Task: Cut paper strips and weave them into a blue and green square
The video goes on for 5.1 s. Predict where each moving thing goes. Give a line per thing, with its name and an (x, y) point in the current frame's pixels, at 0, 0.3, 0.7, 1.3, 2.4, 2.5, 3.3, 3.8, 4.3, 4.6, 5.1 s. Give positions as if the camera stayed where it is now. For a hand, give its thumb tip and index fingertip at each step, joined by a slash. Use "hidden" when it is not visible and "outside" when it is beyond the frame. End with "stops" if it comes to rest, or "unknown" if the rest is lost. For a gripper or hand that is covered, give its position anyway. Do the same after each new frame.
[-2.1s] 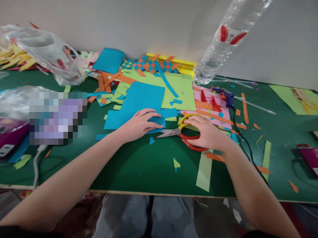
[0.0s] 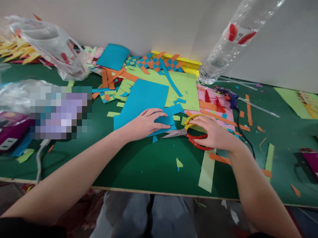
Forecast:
red and yellow scissors: (189, 132) (186, 132) (182, 134) (182, 136) (188, 133) (188, 132) (180, 134) (177, 136) (173, 138) (169, 138) (164, 142)
right hand: (194, 138)/(187, 126) (192, 138)/(185, 125) (187, 141)/(181, 128) (189, 142)/(182, 130) (192, 139)/(187, 127) (192, 139)/(187, 126) (186, 140)/(180, 126) (182, 142)/(177, 129) (178, 143)/(173, 132) (174, 144)/(171, 133) (167, 147)/(166, 136)

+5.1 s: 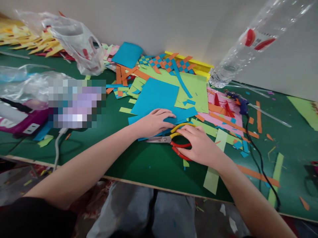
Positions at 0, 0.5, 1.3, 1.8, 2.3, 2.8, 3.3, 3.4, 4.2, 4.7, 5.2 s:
red and yellow scissors: (173, 140) (170, 143) (220, 111) (220, 115) (230, 117) stops
medium blue paper rectangle: (158, 122) (158, 123) (161, 121) (161, 120) (161, 120) (161, 118) (161, 118) (161, 118) (160, 119) (162, 125) (201, 99)
wide blue paper strip: hidden hidden (174, 117) (174, 117) (172, 116) (172, 121) (178, 136) (176, 140) (179, 150) stops
left hand: (168, 127)/(174, 128) (167, 127)/(175, 127) (162, 116)/(167, 109) (161, 125)/(167, 114) (162, 126)/(166, 118) (165, 128)/(167, 125) (170, 139)/(172, 134) (170, 134)/(170, 133) (163, 127)/(166, 109) (163, 115)/(166, 104) (149, 95)/(144, 78)
right hand: (175, 146)/(175, 135) (173, 150)/(172, 137) (215, 121)/(225, 111) (219, 121)/(225, 112) (197, 129)/(199, 112) (196, 126)/(193, 115) (192, 134)/(186, 130) (192, 135)/(186, 134) (190, 134)/(185, 125) (189, 135)/(189, 127) (218, 114)/(221, 117)

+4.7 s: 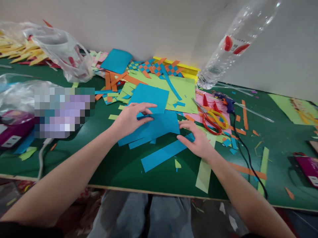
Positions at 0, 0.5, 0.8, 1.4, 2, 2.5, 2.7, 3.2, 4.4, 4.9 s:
large blue paper sheet: (149, 99) (149, 99) (149, 99) (146, 96) (141, 91) (142, 91) (143, 89) (141, 88) stops
medium blue paper rectangle: (151, 128) (189, 101) (194, 103) (183, 108) stops
narrow blue paper strip: hidden hidden hidden (154, 109) (154, 109) (154, 109) (154, 109) (150, 108) (155, 103) (158, 101)
left hand: (153, 118)/(156, 107) (137, 99)/(131, 83) (152, 122)/(153, 107) (146, 109)/(149, 102) (134, 97)/(135, 88) (136, 98)/(137, 89) (138, 99)/(139, 91) (134, 101)/(142, 96) (142, 108)/(146, 101) (143, 105)/(143, 110)
right hand: (179, 136)/(178, 128) (205, 114)/(208, 117) (206, 116)/(209, 111) (196, 118)/(194, 110) (176, 112)/(169, 111) (174, 115)/(171, 111) (174, 114)/(171, 112) (175, 113)/(172, 112) (180, 110)/(177, 107) (185, 105)/(188, 99)

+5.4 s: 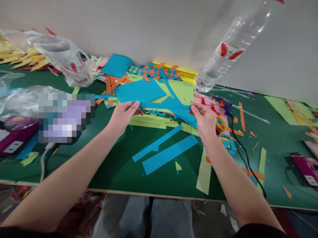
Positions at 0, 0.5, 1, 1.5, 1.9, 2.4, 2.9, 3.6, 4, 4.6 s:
narrow blue paper strip: (164, 106) (166, 109) (165, 118) (165, 117) (164, 118) (163, 117) (164, 117) (165, 119) stops
narrow blue paper strip: (160, 141) (160, 141) (160, 141) (160, 141) (160, 141) (160, 141) (160, 141) (160, 141) (161, 139) (162, 116)
narrow blue paper strip: (157, 143) (157, 143) (157, 143) (157, 143) (157, 143) (157, 143) (157, 143) (157, 143) (155, 143) (153, 136)
left hand: (139, 102)/(142, 107) (144, 107)/(142, 108) (159, 119)/(161, 119) (155, 116)/(157, 114) (155, 118)/(154, 116) (152, 115)/(150, 114) (151, 115)/(150, 114) (161, 148)/(164, 130) (162, 146)/(159, 136) (162, 130)/(158, 132)
right hand: (191, 106)/(192, 104) (190, 109)/(193, 108) (167, 124)/(170, 120) (171, 122)/(177, 112) (170, 120)/(172, 117) (173, 119)/(175, 117) (176, 118)/(179, 115) (173, 125)/(182, 128) (168, 128)/(177, 133) (162, 134)/(163, 130)

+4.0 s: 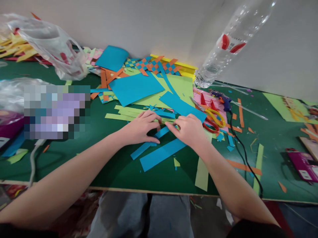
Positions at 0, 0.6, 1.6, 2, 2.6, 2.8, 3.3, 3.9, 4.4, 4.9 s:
narrow blue paper strip: (159, 135) (160, 111) (173, 118) (178, 109) (168, 97) (171, 104) (170, 119) (171, 120) (163, 109) (161, 116)
narrow blue paper strip: (153, 139) (151, 132) (144, 121) stops
left hand: (160, 142)/(157, 132) (160, 126)/(156, 128) (147, 111)/(146, 101) (148, 111)/(151, 107) (155, 117)/(161, 103) (155, 118)/(161, 104) (156, 117)/(162, 110) (163, 125)/(165, 112) (157, 120)/(154, 115) (156, 119)/(154, 120)
right hand: (166, 123)/(175, 129) (160, 130)/(161, 126) (173, 116)/(170, 110) (178, 113)/(185, 98) (171, 119)/(173, 122) (172, 123)/(176, 131) (170, 120)/(171, 109) (171, 117)/(175, 108) (171, 118)/(183, 110) (167, 120)/(170, 110)

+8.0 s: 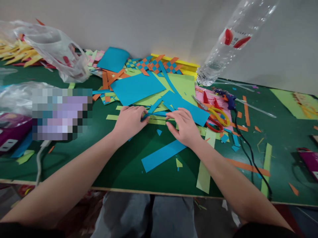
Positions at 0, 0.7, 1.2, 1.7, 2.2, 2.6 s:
narrow blue paper strip: (148, 114) (157, 109) (153, 117) (160, 120) (161, 114) (163, 113)
left hand: (147, 117)/(145, 115) (154, 112)/(155, 113) (156, 113)/(156, 112) (158, 122)/(160, 116) (155, 115)/(152, 114) (154, 113)/(150, 114)
right hand: (168, 122)/(165, 117) (162, 134)/(155, 112) (166, 127)/(159, 113) (167, 122)/(169, 112) (172, 117)/(174, 112) (175, 115)/(176, 110)

